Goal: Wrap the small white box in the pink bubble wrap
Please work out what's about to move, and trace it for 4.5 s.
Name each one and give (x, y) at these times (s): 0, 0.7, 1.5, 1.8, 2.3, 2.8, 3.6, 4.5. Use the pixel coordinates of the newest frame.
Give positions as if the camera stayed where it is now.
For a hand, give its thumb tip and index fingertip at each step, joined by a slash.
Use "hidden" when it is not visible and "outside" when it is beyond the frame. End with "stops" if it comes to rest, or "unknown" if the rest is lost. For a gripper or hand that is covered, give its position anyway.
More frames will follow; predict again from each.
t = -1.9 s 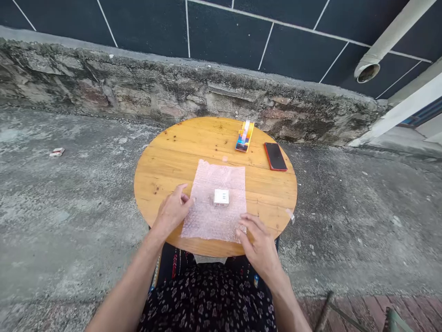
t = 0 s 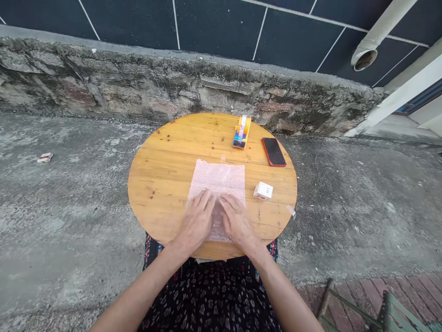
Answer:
left hand: (208, 212)/(216, 197) (214, 210)/(218, 193) (215, 208)/(213, 186) (211, 206)/(212, 185) (223, 214)/(228, 197) (225, 285)/(234, 255) (213, 196)/(223, 188) (213, 204)/(217, 189)
right hand: (225, 213)/(217, 199) (235, 206)/(228, 193) (233, 205)/(235, 190) (217, 220)/(213, 204) (235, 207)/(223, 200) (223, 191)/(211, 188) (219, 267)/(212, 262) (225, 208)/(224, 194)

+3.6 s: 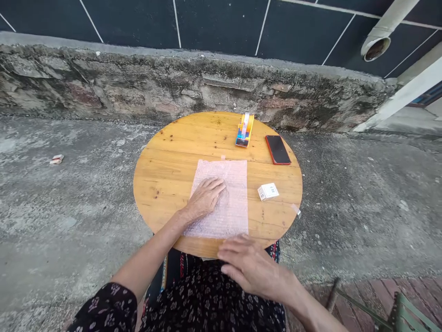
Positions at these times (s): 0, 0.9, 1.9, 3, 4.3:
left hand: (217, 196)/(227, 188) (217, 204)/(221, 189) (215, 190)/(215, 177) (225, 223)/(230, 203) (218, 205)/(222, 192)
right hand: (223, 267)/(216, 262) (229, 208)/(228, 194) (220, 185)/(219, 173) (226, 194)/(214, 188) (242, 244)/(233, 236)

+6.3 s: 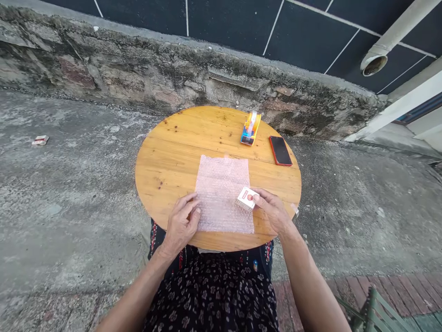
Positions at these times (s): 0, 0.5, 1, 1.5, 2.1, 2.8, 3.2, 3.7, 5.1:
small white box: (247, 198) (239, 194) (225, 186) stops
left hand: (198, 209)/(203, 201) (196, 209)/(203, 201) (195, 208)/(202, 201) (198, 209)/(204, 203) (198, 210)/(205, 204) (199, 210)/(206, 204) (198, 209)/(206, 204) (199, 209)/(205, 204) (188, 223)/(185, 229)
right hand: (253, 196)/(245, 192) (242, 201)/(243, 184) (227, 193)/(226, 178) (228, 196)/(226, 180) (228, 195)/(226, 180) (227, 198)/(224, 181) (228, 196)/(224, 181) (227, 196)/(224, 181) (218, 233)/(217, 236)

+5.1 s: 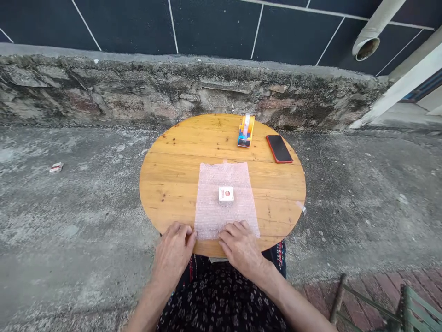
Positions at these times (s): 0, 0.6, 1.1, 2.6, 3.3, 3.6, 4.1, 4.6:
pink bubble wrap sheet: (225, 199) (225, 199) (225, 199) (225, 198) (225, 199) (224, 195) (225, 188) (225, 185)
left hand: (193, 232)/(191, 239) (195, 230)/(195, 236) (198, 228)/(198, 226) (204, 215)/(191, 202) (204, 232)/(210, 215) (199, 229)/(209, 211) (212, 207)/(211, 201) (217, 197)/(219, 198)
right hand: (223, 240)/(223, 243) (260, 233)/(256, 229) (260, 233)/(255, 234) (260, 223)/(257, 218) (261, 231)/(248, 222) (257, 220)/(245, 214) (250, 199)/(248, 200) (242, 199)/(241, 192)

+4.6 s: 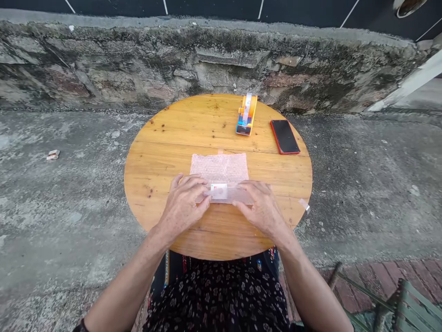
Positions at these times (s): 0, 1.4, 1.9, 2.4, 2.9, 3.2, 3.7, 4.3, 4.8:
left hand: (207, 196)/(210, 197) (213, 188)/(211, 190) (213, 187)/(210, 190) (206, 186)/(205, 180) (177, 199)/(171, 191) (192, 218)/(189, 213) (207, 193)/(201, 195) (213, 192)/(209, 193) (214, 192)/(212, 195)
right hand: (237, 199)/(236, 191) (246, 186)/(247, 177) (222, 204)/(215, 192) (221, 201)/(212, 193) stops

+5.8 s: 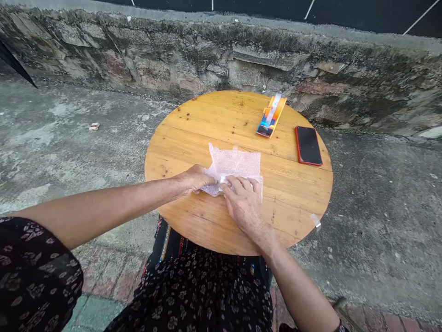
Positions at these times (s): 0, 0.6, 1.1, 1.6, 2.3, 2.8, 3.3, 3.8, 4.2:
left hand: (220, 183)/(216, 183) (221, 181)/(222, 181) (225, 177)/(224, 178) (228, 179)/(228, 181) (223, 186)/(233, 190) (208, 191)/(216, 185) (219, 197)/(226, 193) (218, 197)/(230, 190) (219, 197)/(230, 191)
right hand: (227, 193)/(221, 186) (227, 192)/(221, 185) (228, 193)/(223, 185) (232, 193)/(228, 177) (241, 185)/(226, 177) (241, 187)/(227, 184) (240, 187)/(227, 183) (266, 188)/(259, 180) (255, 190)/(257, 196)

